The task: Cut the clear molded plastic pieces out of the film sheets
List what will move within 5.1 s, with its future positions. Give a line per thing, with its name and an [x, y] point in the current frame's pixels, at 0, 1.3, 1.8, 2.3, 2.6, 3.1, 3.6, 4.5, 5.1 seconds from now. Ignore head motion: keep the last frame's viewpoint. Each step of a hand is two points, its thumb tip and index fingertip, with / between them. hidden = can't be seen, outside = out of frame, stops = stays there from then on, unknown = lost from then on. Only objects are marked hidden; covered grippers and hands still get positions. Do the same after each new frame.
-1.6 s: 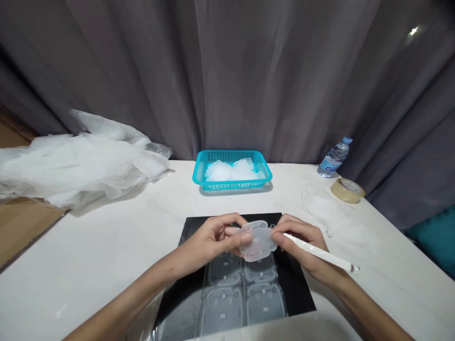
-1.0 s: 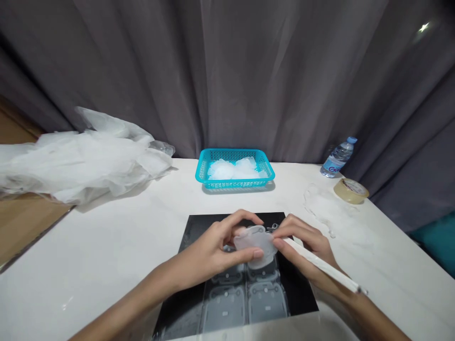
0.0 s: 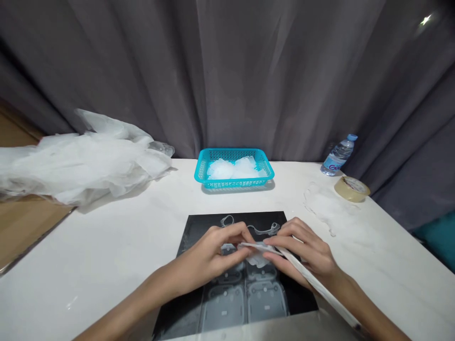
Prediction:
white craft knife: [318, 286] [330, 284] [322, 274] [326, 286] [329, 288] [324, 285] [329, 291] [322, 290] [323, 289]
clear molded plastic piece: [257, 251] [262, 250] [262, 242] [260, 254] [261, 248] [261, 244] [264, 247] [266, 243] [262, 241]
left hand: [254, 252]/[252, 257] [251, 258]/[259, 262] [247, 241]/[250, 248] [250, 252]/[261, 252] [246, 252]/[263, 248] [259, 245]/[268, 247] [254, 245]/[265, 243] [254, 242]/[266, 241] [251, 241]/[258, 244]
right hand: [272, 251]/[266, 245] [282, 249]/[271, 243] [279, 245]/[274, 242] [275, 250]/[271, 246] [279, 249]/[273, 243] [277, 250]/[273, 242] [280, 246]/[276, 240] stops

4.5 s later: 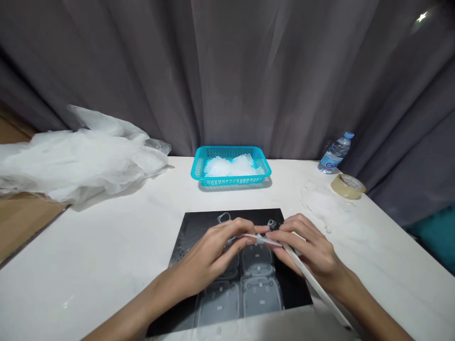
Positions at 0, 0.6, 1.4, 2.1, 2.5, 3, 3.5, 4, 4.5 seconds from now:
white craft knife: [316, 285] [316, 284] [320, 278] [302, 247] [296, 252] [286, 248] [284, 251] [289, 255] [281, 268]
clear molded film sheet: [240, 284] [240, 284] [240, 284] [242, 282] [241, 272] [236, 267] stops
clear molded plastic piece: [261, 240] [257, 238] [232, 184] hidden hidden hidden hidden hidden hidden
clear molded plastic piece: [257, 260] [257, 260] [257, 260] [257, 260] [257, 260] [257, 260] [257, 260] [257, 260] [245, 233]
left hand: [250, 239]/[261, 237] [247, 238]/[254, 241] [232, 187]/[230, 195] [252, 275]/[253, 237] [251, 262]/[245, 214] [247, 249]/[243, 214] [250, 259]/[250, 228] [250, 251]/[249, 221] [249, 251]/[247, 217]
right hand: [276, 244]/[268, 236] [275, 242]/[269, 237] [282, 228]/[276, 225] [271, 239]/[272, 241] [265, 257]/[268, 258] [258, 250]/[261, 250] [256, 253]/[258, 253] [261, 251]/[264, 256] [255, 252]/[248, 243]

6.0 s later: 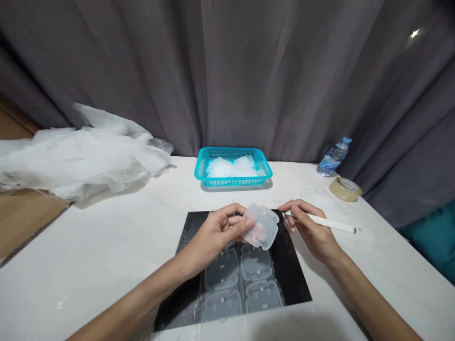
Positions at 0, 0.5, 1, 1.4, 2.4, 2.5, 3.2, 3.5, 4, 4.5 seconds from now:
white craft knife: [321, 222] [325, 252] [334, 250] [335, 250] [320, 260] [320, 259] [296, 250] [285, 255] [289, 249] [280, 260]
clear molded plastic piece: [260, 226] [257, 221] [261, 222] [263, 224] [252, 234] [251, 237] hidden hidden hidden hidden
left hand: [259, 221]/[255, 224] [258, 219]/[251, 222] [248, 211]/[253, 229] [255, 217]/[255, 239] [247, 237]/[236, 251] [248, 242]/[239, 254] [206, 181]/[205, 177] [223, 244]/[222, 232] [257, 216]/[258, 211] [210, 250]/[214, 237]
right hand: [291, 207]/[277, 214] [274, 227]/[276, 242] [280, 224]/[282, 240] [281, 222]/[282, 237] [268, 242]/[272, 248] [269, 241]/[274, 248] [272, 221]/[269, 229] [262, 233]/[256, 233] [268, 225]/[262, 225] [253, 247]/[248, 240]

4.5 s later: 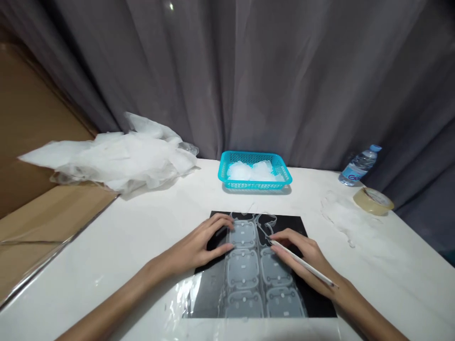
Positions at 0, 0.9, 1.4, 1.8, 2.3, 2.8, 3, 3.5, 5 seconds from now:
white craft knife: [302, 263] [273, 260] [278, 274] [281, 283] [309, 212] [304, 219] [311, 217] [314, 216] [301, 245]
clear molded film sheet: [259, 268] [261, 278] [261, 278] [261, 278] [257, 265] [254, 263] [254, 262] [255, 263] [259, 269]
clear molded plastic piece: [242, 235] [242, 235] [242, 235] [240, 235] [270, 199] [264, 212] [267, 209] [270, 211] [280, 242]
left hand: [233, 245]/[236, 233] [245, 257]/[244, 236] [245, 257]/[243, 230] [244, 256]/[237, 215] [241, 255]/[235, 216] [263, 224]/[262, 217] [263, 222]/[261, 232] [263, 224]/[262, 231] [266, 235]/[265, 244]
right hand: [274, 247]/[268, 239] [250, 257]/[247, 257] [251, 259]/[249, 259] [252, 261]/[235, 250] [288, 194]/[282, 184] [277, 209]/[272, 197] [283, 206]/[277, 194] [288, 206]/[283, 195] [274, 227]/[275, 234]

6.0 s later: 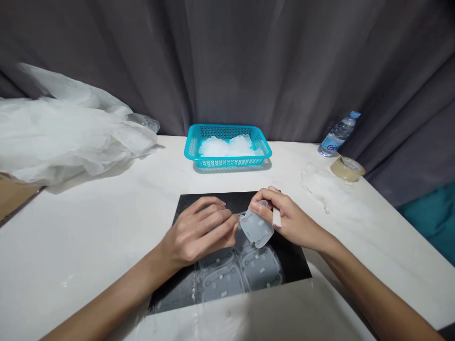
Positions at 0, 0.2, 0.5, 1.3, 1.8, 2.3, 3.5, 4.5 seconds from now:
white craft knife: [277, 217] [275, 215] [281, 217] [275, 213] [276, 213] [277, 220] [314, 225] [318, 227]
clear molded film sheet: [237, 254] [236, 254] [235, 255] [229, 254] [227, 253] [231, 252] [220, 246] [223, 243]
clear molded plastic piece: [257, 226] [255, 226] [258, 228] [246, 212] [255, 214] [257, 219] [288, 233] [284, 231]
left hand: [234, 222]/[238, 224] [233, 220]/[239, 223] [237, 213]/[243, 216] [244, 212]/[241, 217] [241, 212]/[241, 221] [244, 214]/[240, 226] [229, 197]/[227, 203] [261, 249]/[268, 251]
right hand: [250, 205]/[253, 214] [250, 203]/[253, 214] [251, 205]/[251, 216] [248, 211]/[250, 199] [251, 206]/[257, 217] [244, 218]/[259, 225] [279, 235]/[280, 232] [278, 245]/[274, 237]

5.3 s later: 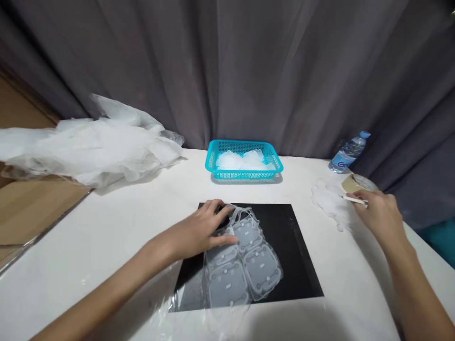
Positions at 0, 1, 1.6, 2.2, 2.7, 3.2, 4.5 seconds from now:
white craft knife: [355, 200] [283, 251] [300, 249] [296, 244] [294, 256] [291, 263] hidden
left hand: [240, 239]/[235, 210] [230, 202]/[223, 203] [256, 280]/[264, 229] [247, 205]/[247, 205] [258, 272]/[261, 232] [259, 263]/[264, 227] [260, 264]/[248, 204]
right hand: [350, 196]/[350, 198] [271, 242]/[285, 256] [266, 257]/[270, 256] [267, 251]/[265, 254] [265, 257]/[264, 258] [265, 261]/[261, 262] unknown

